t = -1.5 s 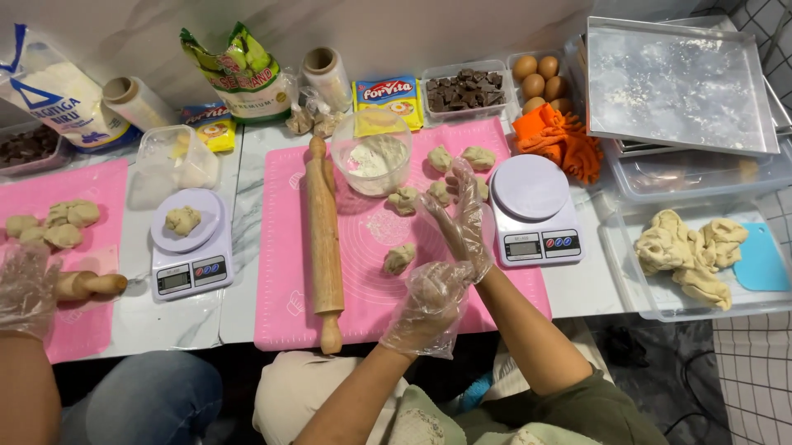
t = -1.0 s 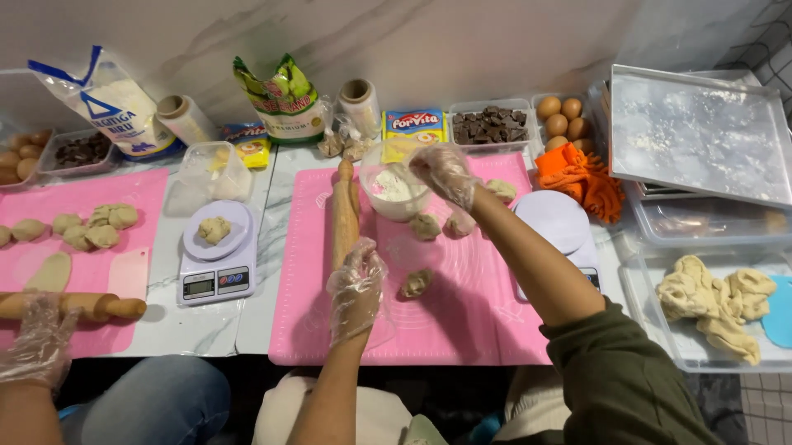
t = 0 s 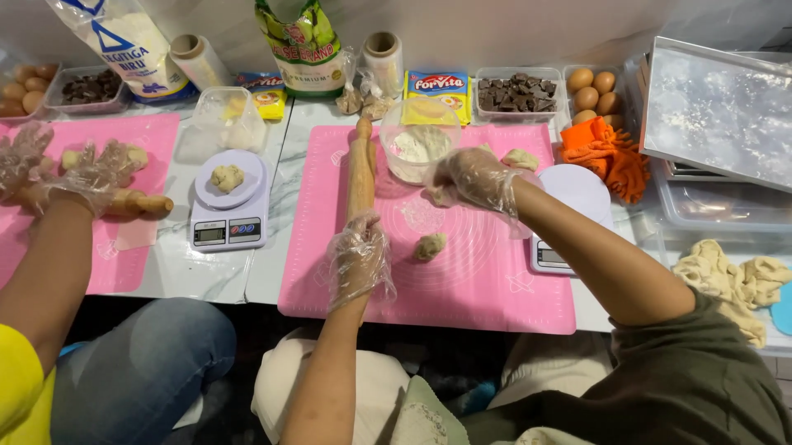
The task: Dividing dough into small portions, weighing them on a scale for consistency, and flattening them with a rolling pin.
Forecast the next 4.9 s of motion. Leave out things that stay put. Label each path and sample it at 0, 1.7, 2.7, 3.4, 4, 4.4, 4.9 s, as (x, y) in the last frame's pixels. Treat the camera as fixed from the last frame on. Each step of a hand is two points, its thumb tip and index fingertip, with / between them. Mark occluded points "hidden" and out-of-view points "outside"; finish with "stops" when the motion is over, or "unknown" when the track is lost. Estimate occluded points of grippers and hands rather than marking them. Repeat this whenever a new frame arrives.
small dough portion: (429, 246) (418, 243) (403, 227) (409, 236) (404, 240) (405, 244) (415, 238)
left hand: (383, 232)/(385, 226) (422, 233)/(417, 232) (405, 228)/(412, 213) (398, 228)/(413, 220) (400, 226)/(412, 222) (397, 236)/(405, 233) (391, 220)/(413, 217)
right hand: (442, 185)/(437, 181) (444, 169)/(438, 161) (412, 140)/(409, 134) (779, 28)/(786, 5) outside (520, 132)/(518, 134) (484, 193)/(475, 185)

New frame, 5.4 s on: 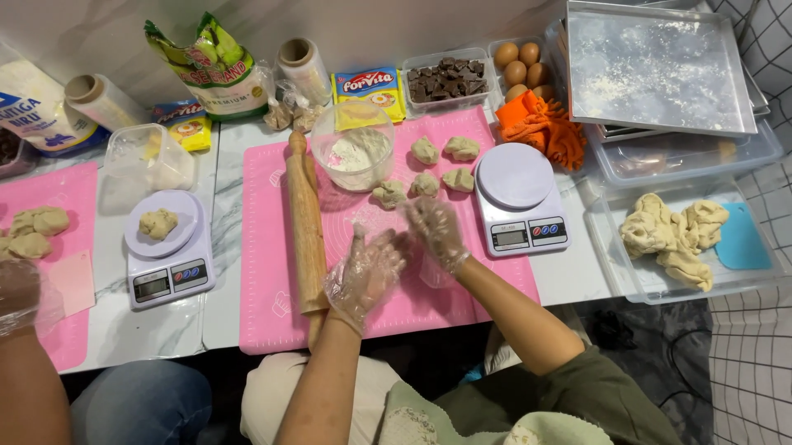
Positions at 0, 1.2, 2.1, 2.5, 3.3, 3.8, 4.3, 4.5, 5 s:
left hand: (348, 223)/(393, 227) (332, 227)/(357, 222) (345, 253)/(356, 239) (343, 254)/(355, 242) (375, 246)/(405, 237) (357, 240)/(402, 237) (322, 262)/(349, 236) (324, 264)/(340, 238) (340, 268)/(359, 243)
right hand: (405, 211)/(405, 213) (405, 230)/(404, 229) (409, 270)/(409, 274) (400, 279)/(396, 267) (377, 274)/(376, 235) (395, 258)/(400, 256) (390, 230)/(399, 211) (400, 276)/(396, 254) (417, 281)/(403, 241)

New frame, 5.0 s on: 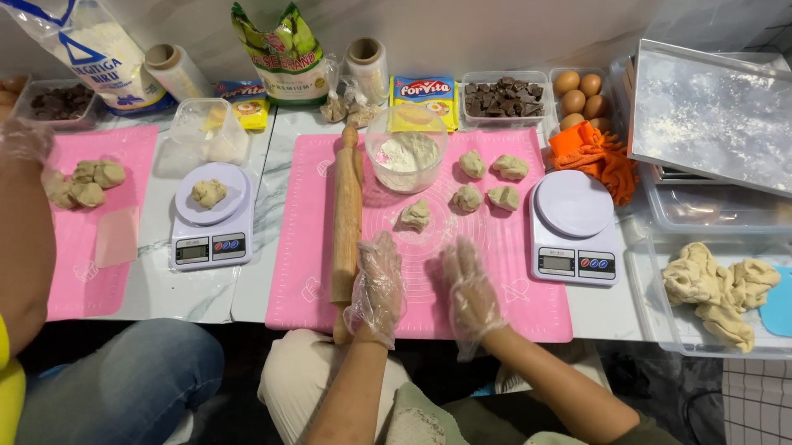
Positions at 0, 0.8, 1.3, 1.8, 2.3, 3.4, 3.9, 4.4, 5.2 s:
small dough portion: hidden hidden (449, 254) (453, 253) hidden hidden (440, 261) (430, 247) (417, 258)
small dough portion: (415, 215) (411, 213) (441, 188) stops
left hand: (372, 266)/(395, 245) (341, 254)/(372, 239) (354, 240)/(374, 231) (340, 244)/(363, 231) (329, 250)/(353, 234) (329, 250)/(347, 234) (328, 247)/(348, 229) (342, 254)/(352, 228) (451, 284)/(433, 261)
right hand: (443, 291)/(436, 249) (413, 220)/(411, 198) (421, 216)/(420, 202) (414, 237)/(414, 220) (407, 242)/(417, 215) (416, 257)/(423, 256) (447, 251)/(434, 240) (431, 229)/(425, 233) (389, 233)/(386, 198)

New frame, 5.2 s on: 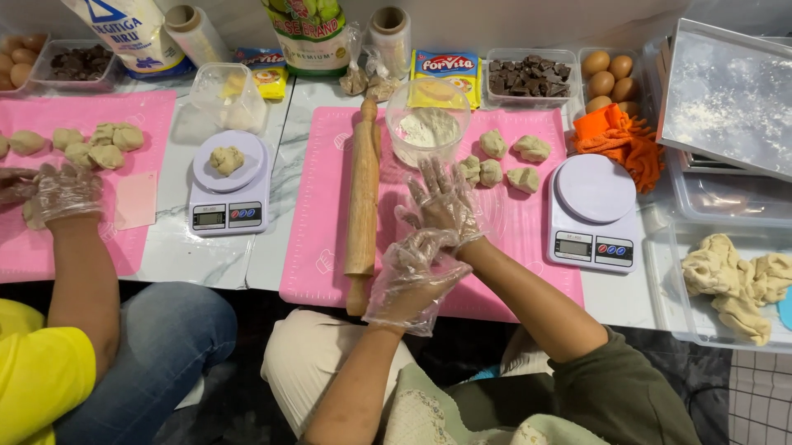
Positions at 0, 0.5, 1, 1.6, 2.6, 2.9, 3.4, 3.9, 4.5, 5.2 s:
wooden rolling pin: (363, 198) (363, 198) (363, 198) (364, 201) (344, 200) (328, 184) (390, 193) (425, 225) (421, 231) (419, 221)
small dough portion: (434, 240) (423, 250) (423, 250) (423, 250) (423, 250) (414, 242) (427, 240) stops
left hand: (468, 267)/(450, 243) (485, 279)/(479, 277) (375, 234)/(364, 212) (373, 225)/(342, 207) (356, 252)/(325, 238) (352, 249)/(313, 233) (364, 264)/(339, 228) (384, 260)/(383, 223) (371, 226)/(362, 226) (361, 200)/(353, 206)
right hand: (405, 214)/(404, 179) (416, 192)/(429, 144) (381, 250)/(378, 224) (404, 255)/(409, 223) (441, 198)/(436, 183) (397, 253)/(397, 234) (485, 189)/(494, 188) (460, 185)/(473, 169) (453, 197)/(467, 192) (446, 184)/(463, 187)

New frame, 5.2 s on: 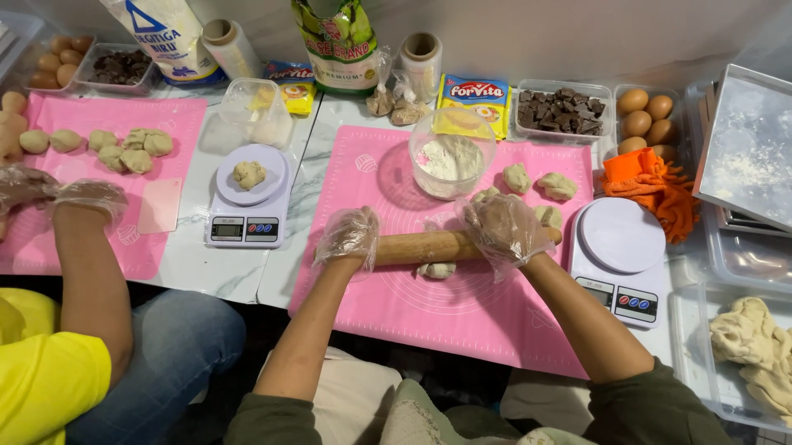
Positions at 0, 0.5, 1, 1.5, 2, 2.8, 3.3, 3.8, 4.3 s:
wooden rolling pin: (433, 247) (436, 262) (437, 282) (437, 282) (437, 251) (438, 260) (437, 285) (439, 286) (440, 245)
left hand: (376, 220)/(368, 224) (376, 248)/(367, 248) (382, 270)/(368, 266) (385, 274)/(372, 270) (388, 218)/(377, 218) (386, 233)/(376, 217) (382, 271)/(367, 244) (386, 275)/(366, 247) (394, 203)/(375, 180)
right hand: (463, 215)/(481, 219) (473, 249)/(476, 245) (472, 287)/(480, 261) (473, 286)/(482, 259) (472, 226)/(472, 188) (465, 255)/(467, 225) (460, 300)/(473, 269) (467, 300)/(477, 276) (476, 218)/(477, 182)

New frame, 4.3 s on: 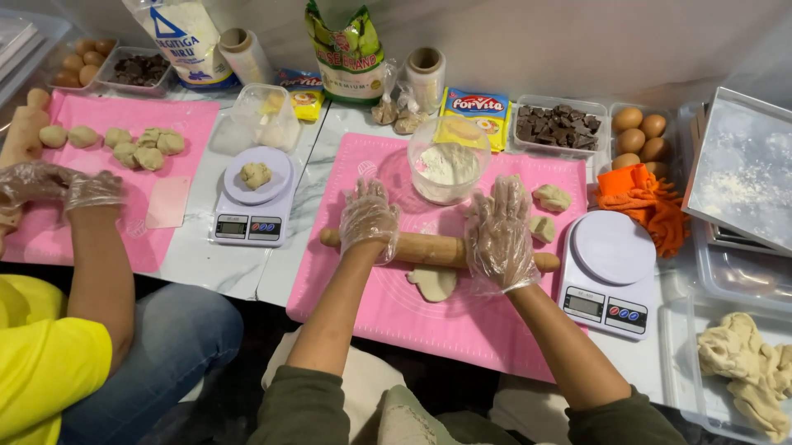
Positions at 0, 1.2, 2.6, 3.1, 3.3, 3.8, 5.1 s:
wooden rolling pin: (437, 250) (435, 290) (539, 213) (509, 213) (449, 224) (433, 261) (428, 278)
small dough portion: (433, 276) (433, 276) (450, 276) (430, 263) stops
left hand: (395, 207)/(377, 185) (382, 274)/(364, 247) (443, 278)/(438, 265) (410, 258)/(413, 240) (372, 232)/(377, 221) (391, 238)/(379, 237) (384, 267)/(372, 242)
right hand: (472, 223)/(475, 189) (458, 311)/(468, 279) (525, 278)/(546, 254) (509, 274)/(532, 248) (473, 269)/(500, 237) (453, 281)/(476, 257) (449, 292)/(468, 263)

